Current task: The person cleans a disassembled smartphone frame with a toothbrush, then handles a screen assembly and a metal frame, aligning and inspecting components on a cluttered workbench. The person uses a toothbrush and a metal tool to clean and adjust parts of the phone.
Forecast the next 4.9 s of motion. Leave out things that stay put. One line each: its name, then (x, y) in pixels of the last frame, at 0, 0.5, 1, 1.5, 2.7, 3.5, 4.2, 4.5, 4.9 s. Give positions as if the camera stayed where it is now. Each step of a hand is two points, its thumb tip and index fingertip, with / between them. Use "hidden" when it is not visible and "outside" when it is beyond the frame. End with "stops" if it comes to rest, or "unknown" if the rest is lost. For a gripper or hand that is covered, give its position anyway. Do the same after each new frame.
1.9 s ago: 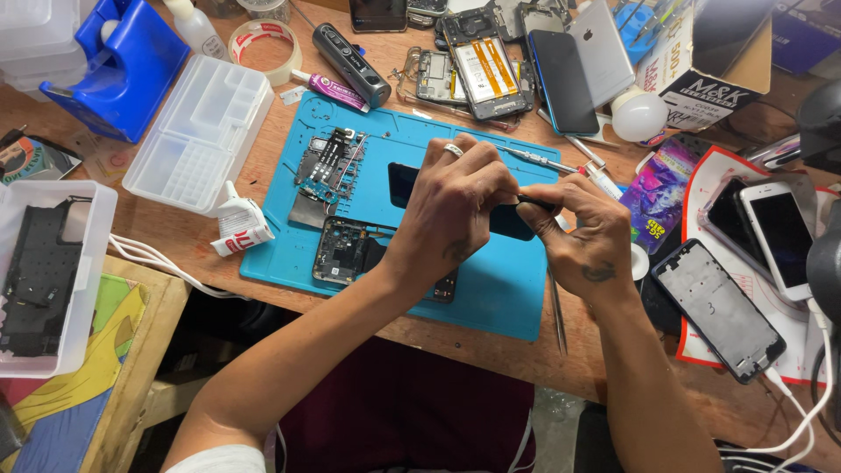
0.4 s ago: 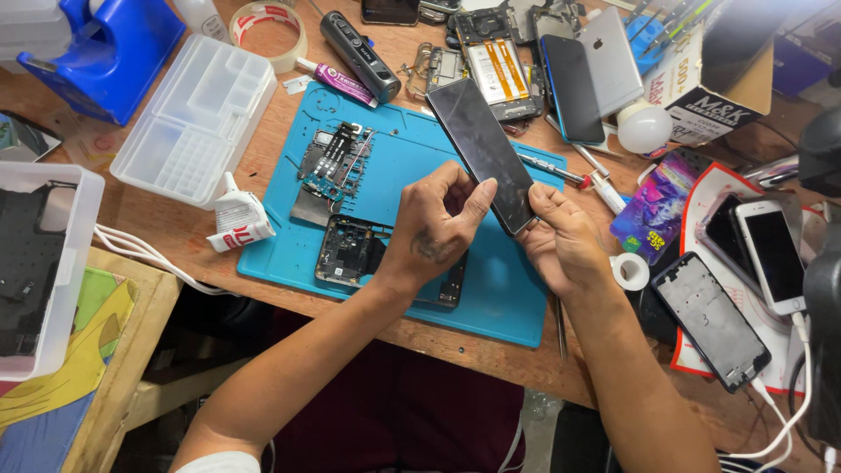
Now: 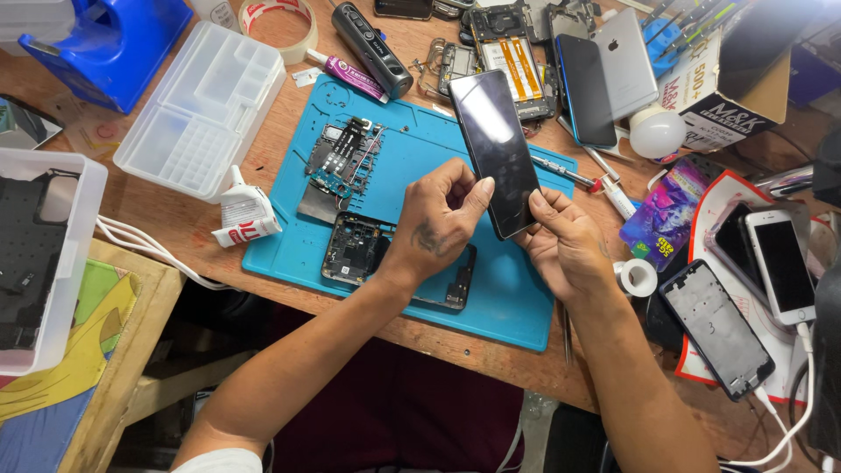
smartphone screen assembly with exposed internals: (497, 154) (516, 144) (526, 137) (496, 150) (445, 168) (455, 169) stops
left hand: (492, 180)/(473, 205) (488, 174)/(490, 189) (501, 195)/(492, 178) (512, 199)/(470, 134) (463, 207)/(467, 195) (469, 219)/(467, 217) stops
right hand: (540, 196)/(528, 190) (541, 199)/(536, 192) (541, 201)/(544, 192) (520, 207)/(544, 199) (515, 231)/(500, 219) (492, 253)/(494, 236) stops

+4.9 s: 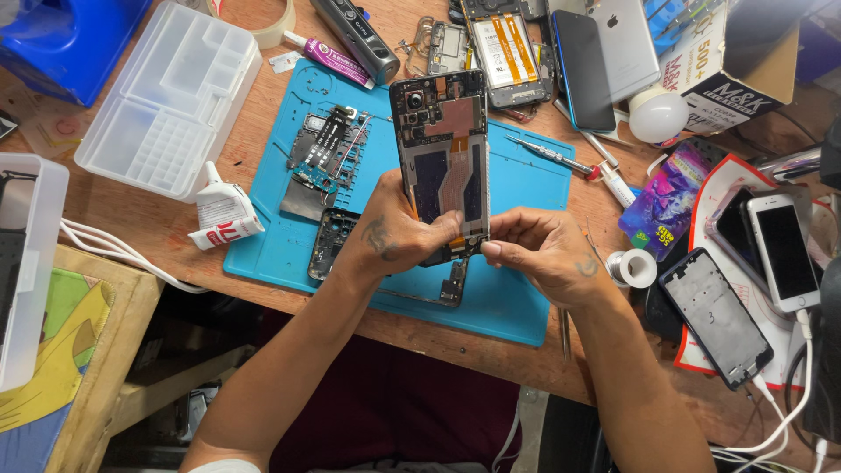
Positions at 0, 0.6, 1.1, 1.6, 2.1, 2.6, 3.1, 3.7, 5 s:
smartphone screen assembly with exposed internals: (443, 163) (444, 161) (442, 161) (441, 162) (442, 161) (439, 159) (440, 162) (468, 181) (436, 166)
small orange adhesive strip: hidden hidden hidden (410, 204) (411, 204) (409, 201) (410, 191) (435, 195) hidden
left hand: (459, 218)/(455, 216) (460, 218)/(457, 216) (459, 215)/(458, 212) (458, 216)/(458, 209) (458, 214)/(457, 210) (457, 212)/(458, 205) (450, 205)/(448, 153) (448, 218)/(472, 164) (436, 177)/(450, 149)
right hand: (490, 249)/(482, 234) (487, 248)/(481, 235) (488, 249)/(482, 235) (488, 249)/(482, 235) (488, 245)/(479, 233) (486, 243)/(478, 230) (482, 239)/(476, 229) (492, 229)/(490, 194) (669, 163)/(675, 152)

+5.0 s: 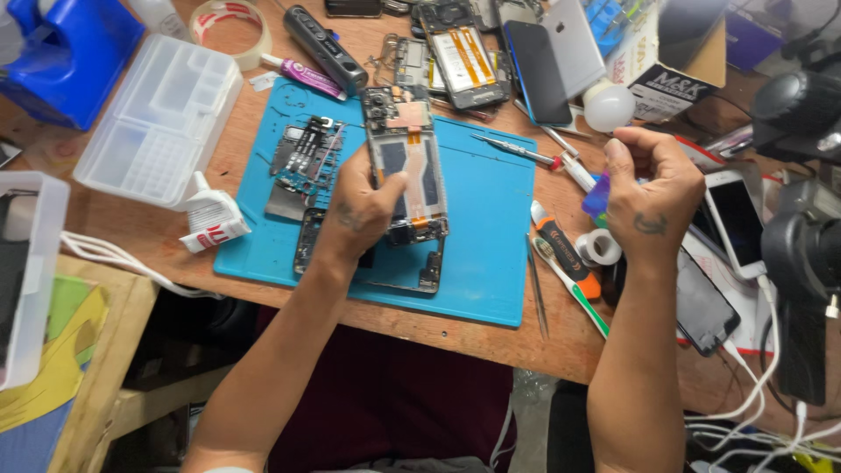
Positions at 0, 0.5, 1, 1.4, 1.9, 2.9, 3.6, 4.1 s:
smartphone screen assembly with exposed internals: (406, 164) (416, 170) (419, 170) (415, 176) (407, 173) (405, 167) (415, 211) (226, 241)
left hand: (406, 174)/(418, 149) (411, 184)/(419, 165) (416, 183)/(423, 161) (416, 188)/(423, 165) (412, 183)/(420, 167) (406, 179)/(411, 159) (417, 221)/(423, 207) (227, 255)/(230, 227)
right hand: (617, 145)/(622, 135) (499, 173)/(507, 161) (497, 181)/(502, 169) (502, 177)/(506, 169) (528, 161)/(535, 155) (590, 325)/(599, 317) (501, 292)/(515, 277) (413, 302)/(411, 218)

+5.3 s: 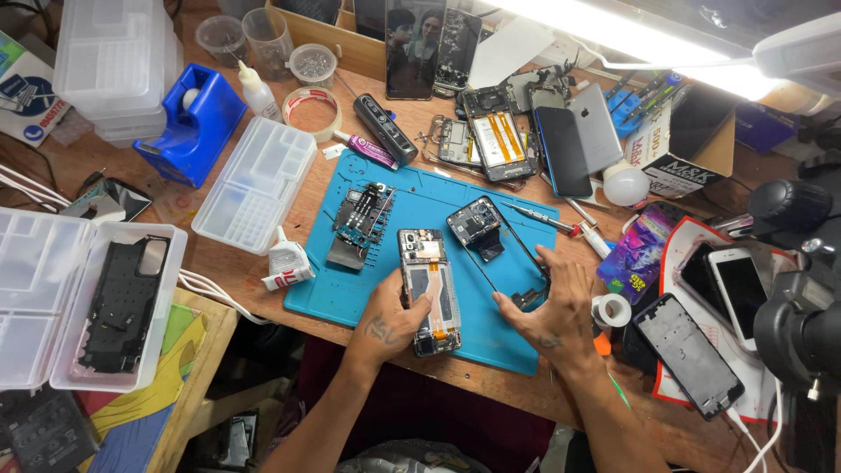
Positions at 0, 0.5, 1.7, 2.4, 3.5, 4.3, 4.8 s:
left hand: (431, 290)/(433, 278) (447, 284)/(442, 282) (416, 292)/(384, 257) (423, 323)/(395, 285) (394, 326)/(386, 295) (386, 324)/(383, 298) (380, 333)/(374, 293)
right hand: (500, 299)/(539, 245) (493, 299)/(539, 250) (492, 309)/(539, 256) (502, 308)/(491, 297) (479, 87)/(494, 20) unknown

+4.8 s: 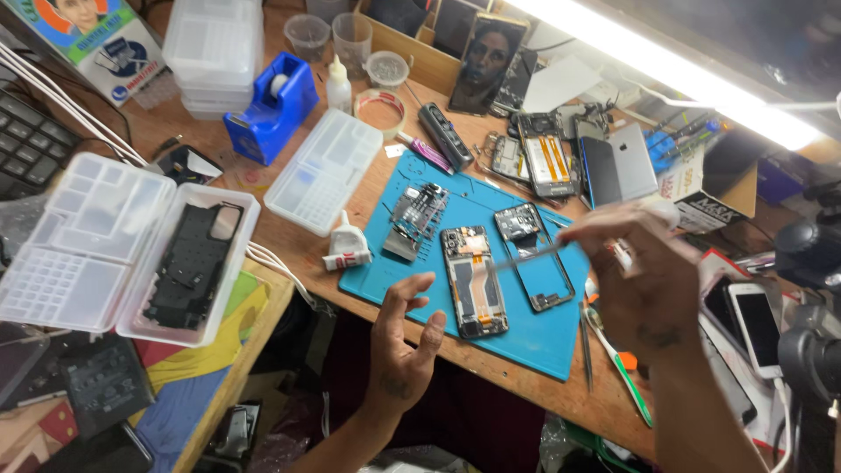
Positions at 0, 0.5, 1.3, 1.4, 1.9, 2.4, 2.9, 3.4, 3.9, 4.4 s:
silver precision knife: (528, 256) (520, 338) (564, 355) (562, 352) (511, 320) (504, 321) (502, 326) (502, 328) (503, 336) (506, 344)
left hand: (444, 317)/(436, 281) (524, 348)/(535, 348) (477, 318)/(476, 328) (450, 289)/(450, 294) (449, 295)/(447, 289) (451, 300)/(450, 292) stops
right hand: (583, 233)/(577, 230) (563, 305)/(573, 260) (532, 343)/(538, 320) (532, 341)/(534, 318) (491, 312)/(495, 301) (481, 317)/(485, 306) (478, 320)/(485, 310) (479, 323)/(485, 313) (482, 332)/(488, 323) (486, 341)/(489, 333)

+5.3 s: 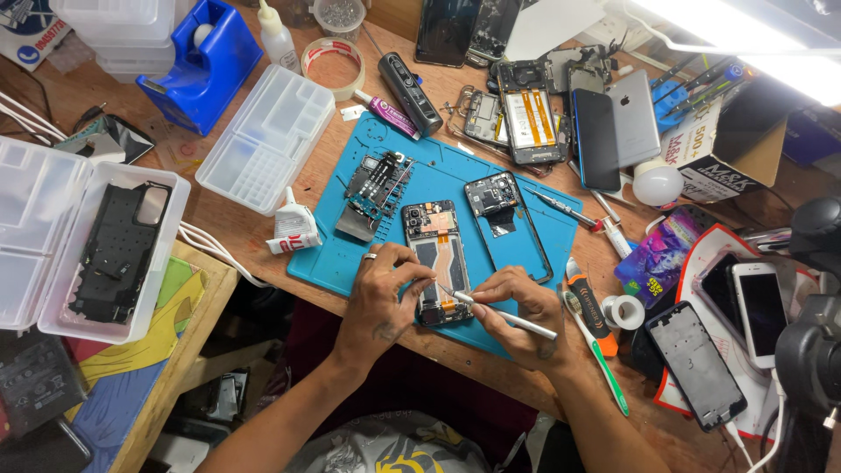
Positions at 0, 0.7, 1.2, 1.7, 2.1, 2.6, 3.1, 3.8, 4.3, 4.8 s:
silver precision knife: (505, 315) (510, 305) (493, 310) (501, 305) (503, 296) (480, 292) (480, 291) (479, 288) (478, 291) (478, 299)
small orange adhesive strip: (435, 279) (317, 263) stops
left hand: (427, 284)/(431, 274) (313, 273)/(318, 261) (397, 291)/(383, 256) (431, 296)/(396, 252) (452, 247)/(433, 231) (446, 247)/(432, 227) stops
right hand: (477, 310)/(477, 304) (483, 296)/(484, 288) (469, 285)/(471, 258) (475, 284)/(479, 251) (477, 280)/(485, 246) (457, 284)/(467, 259) (456, 279)/(464, 259) (459, 276)/(464, 255) (458, 280)/(464, 257) (455, 288)/(463, 267)

